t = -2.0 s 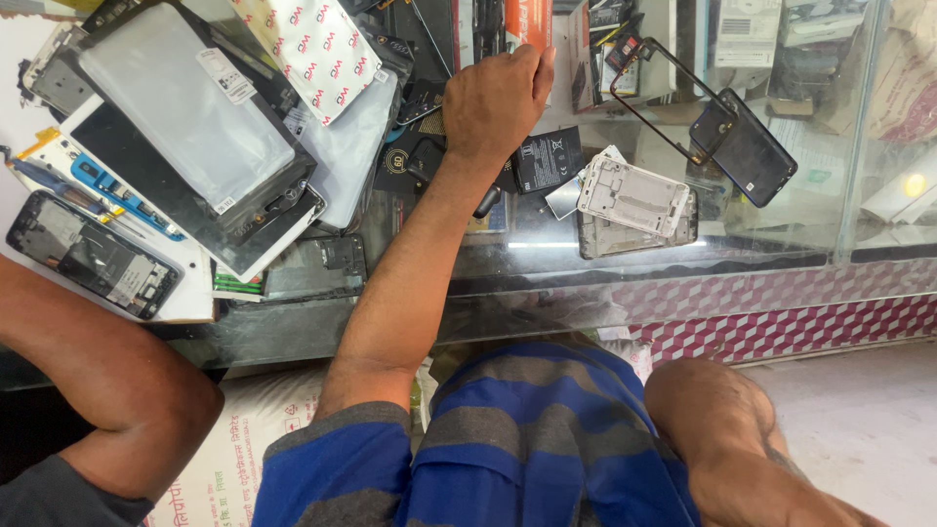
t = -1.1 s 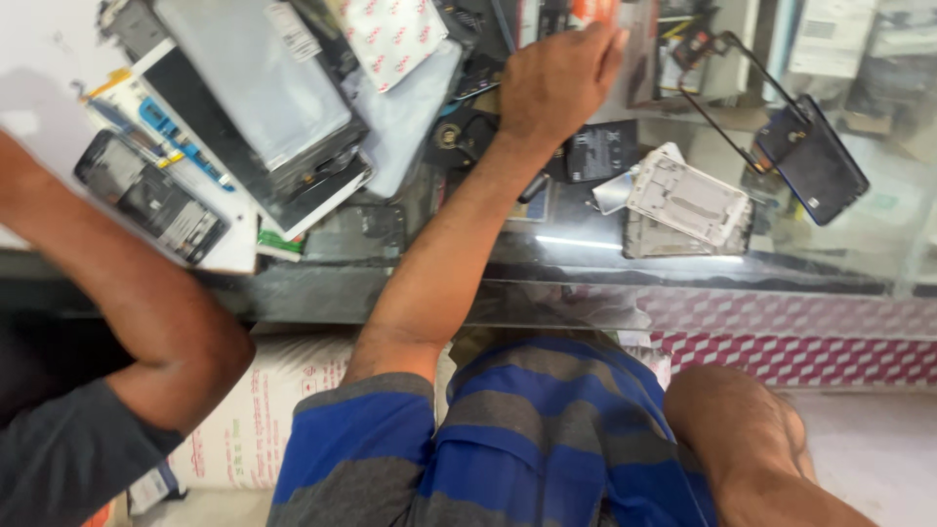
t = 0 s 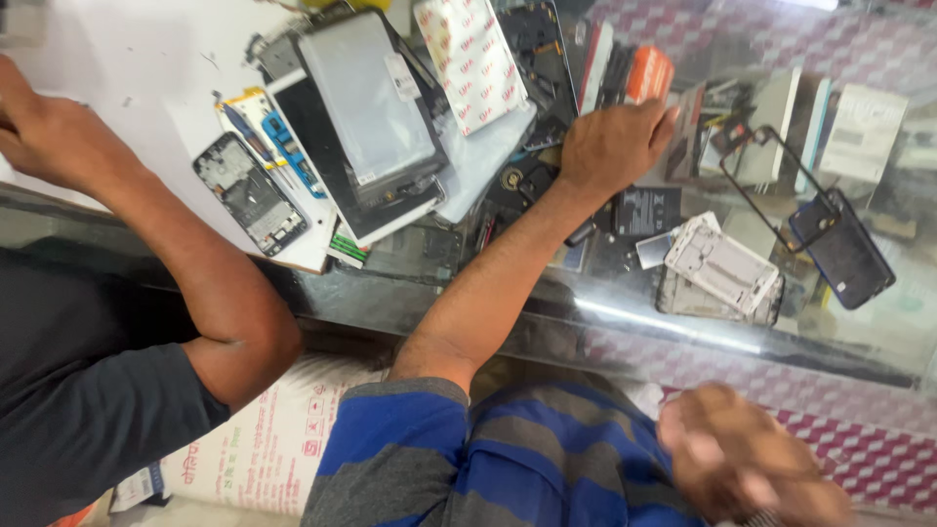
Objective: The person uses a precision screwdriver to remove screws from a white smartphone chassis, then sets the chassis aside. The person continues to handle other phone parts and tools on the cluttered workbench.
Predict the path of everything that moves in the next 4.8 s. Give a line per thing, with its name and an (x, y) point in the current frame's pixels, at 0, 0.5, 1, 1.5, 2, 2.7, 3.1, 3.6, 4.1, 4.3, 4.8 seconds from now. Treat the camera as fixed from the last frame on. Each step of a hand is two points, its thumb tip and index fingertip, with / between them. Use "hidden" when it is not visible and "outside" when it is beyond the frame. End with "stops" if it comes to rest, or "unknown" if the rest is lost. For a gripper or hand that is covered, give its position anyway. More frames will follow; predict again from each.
black and white precision screwdriver: (758, 517) (765, 400) (758, 379) (749, 375) (745, 370) (750, 383) (749, 382) stops
left hand: (675, 113)/(646, 127) (676, 116)/(650, 122) (679, 133)/(657, 132) (680, 133)/(661, 129) (674, 130)/(651, 129) (676, 120)/(639, 131) (676, 119)/(640, 129) (674, 111)/(642, 125) (677, 115)/(641, 130) (673, 108)/(635, 128) (650, 84)/(630, 105)
right hand: (746, 436)/(742, 417) (798, 365)/(802, 352) (789, 338)/(785, 335) (779, 345)/(771, 337) (777, 334)/(767, 330) (780, 346)/(774, 345) (780, 349)/(773, 344) (780, 350)/(773, 339) stops

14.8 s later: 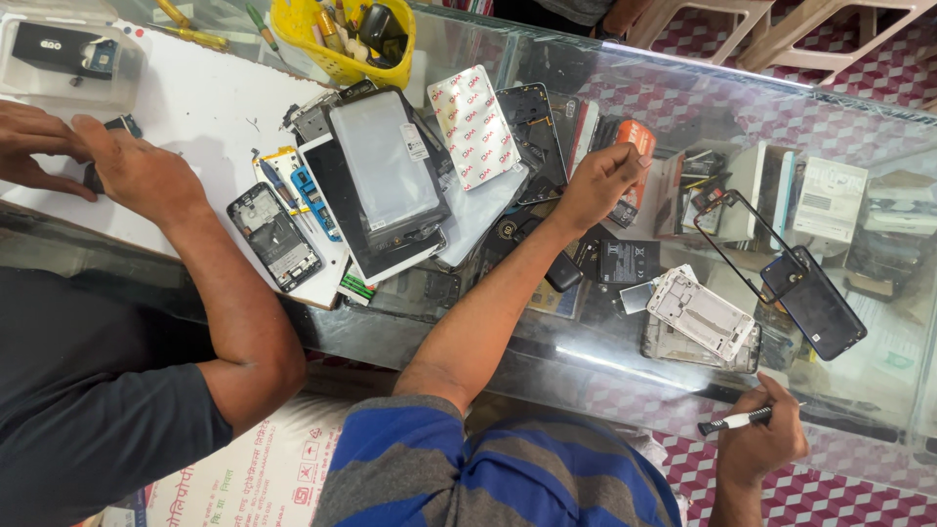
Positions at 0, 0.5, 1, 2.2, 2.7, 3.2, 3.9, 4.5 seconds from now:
black and white precision screwdriver: (738, 420) (731, 420) (723, 408) (733, 419) (733, 421) (738, 434) (724, 418) (717, 414)
left hand: (645, 158)/(631, 184) (645, 160)/(624, 184) (646, 152)/(627, 178) (657, 167)/(635, 189) (657, 171)/(632, 193) (659, 174)/(638, 190) (614, 141)/(614, 165) (603, 175)/(611, 165)
right hand: (765, 387)/(763, 380) (757, 390)/(754, 379) (744, 375)/(740, 369) (759, 392)/(750, 380) (760, 392)/(752, 382) (765, 401)/(758, 384) (751, 387)/(743, 378) (737, 384)/(733, 373)

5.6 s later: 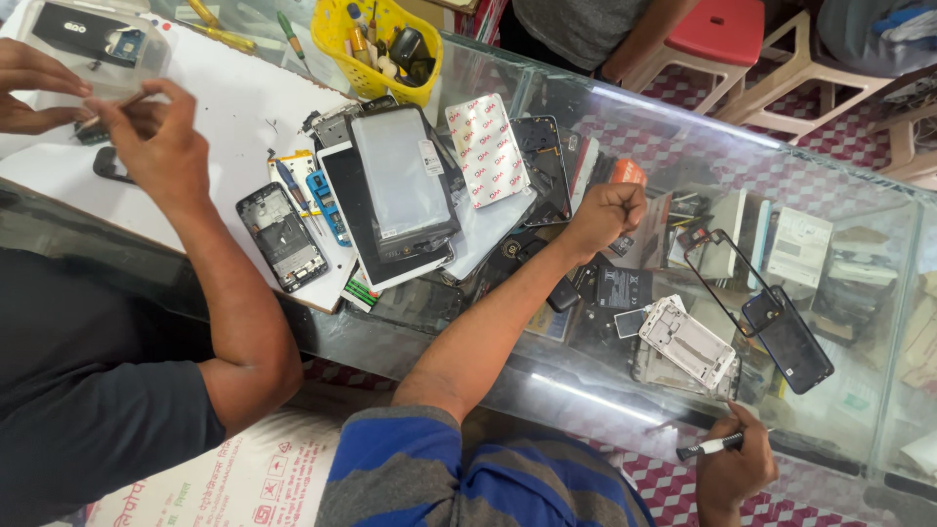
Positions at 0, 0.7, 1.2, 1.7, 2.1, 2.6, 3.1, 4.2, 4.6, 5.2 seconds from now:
black and white precision screwdriver: (713, 445) (719, 463) (764, 489) (742, 472) (731, 439) (708, 406) hidden (753, 325) (728, 330) (730, 326)
white smartphone chassis: (688, 344) (688, 344) (688, 344) (697, 352) (696, 351) (688, 354) (710, 277) (716, 245) (714, 257) (710, 256)
left hand: (627, 224)/(632, 222) (666, 272)/(662, 265) (675, 314)/(663, 309) (680, 329)/(684, 306) (681, 311)/(675, 302) (689, 269)/(690, 283) (697, 248)/(710, 258) (692, 218)/(705, 232) (690, 236)/(701, 246) (680, 235)/(692, 246)
right hand: (735, 418)/(732, 409) (741, 425)/(745, 408) (778, 446)/(745, 413) (745, 418)/(743, 417) (713, 395)/(752, 386) (673, 378)/(708, 355) unknown

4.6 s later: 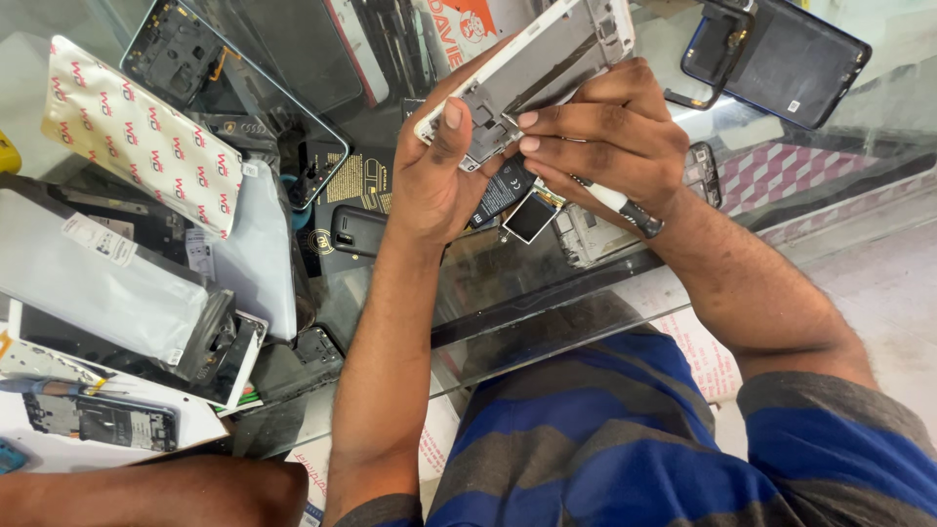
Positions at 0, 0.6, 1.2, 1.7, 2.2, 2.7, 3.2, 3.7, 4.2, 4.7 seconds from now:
black and white precision screwdriver: (608, 198) (608, 187) (604, 181) (609, 178) (602, 176) (604, 175) (592, 170) (616, 172) (603, 177) (602, 190)
white smartphone chassis: (527, 76) (523, 75) (520, 72) (519, 73) (509, 74) (511, 70) (504, 53) (538, 60) (501, 64) (503, 71)
left hand: (447, 109)/(501, 62) (443, 101)/(494, 67) (442, 99)/(491, 67) (440, 102)/(489, 71) (434, 108)/(485, 68) (432, 105)/(484, 70) (434, 105)/(476, 68) (489, 88)/(534, 76) (449, 116)/(487, 90) (435, 110)/(486, 74)
right hand: (521, 164)/(524, 153) (522, 143)/(526, 137) (522, 130)/(527, 128) (521, 134)/(526, 130) (518, 129)/(523, 127) (518, 130)/(520, 123) (518, 134)/(519, 126) (556, 132)/(549, 121) (532, 133)/(536, 126) (534, 138)/(534, 132)

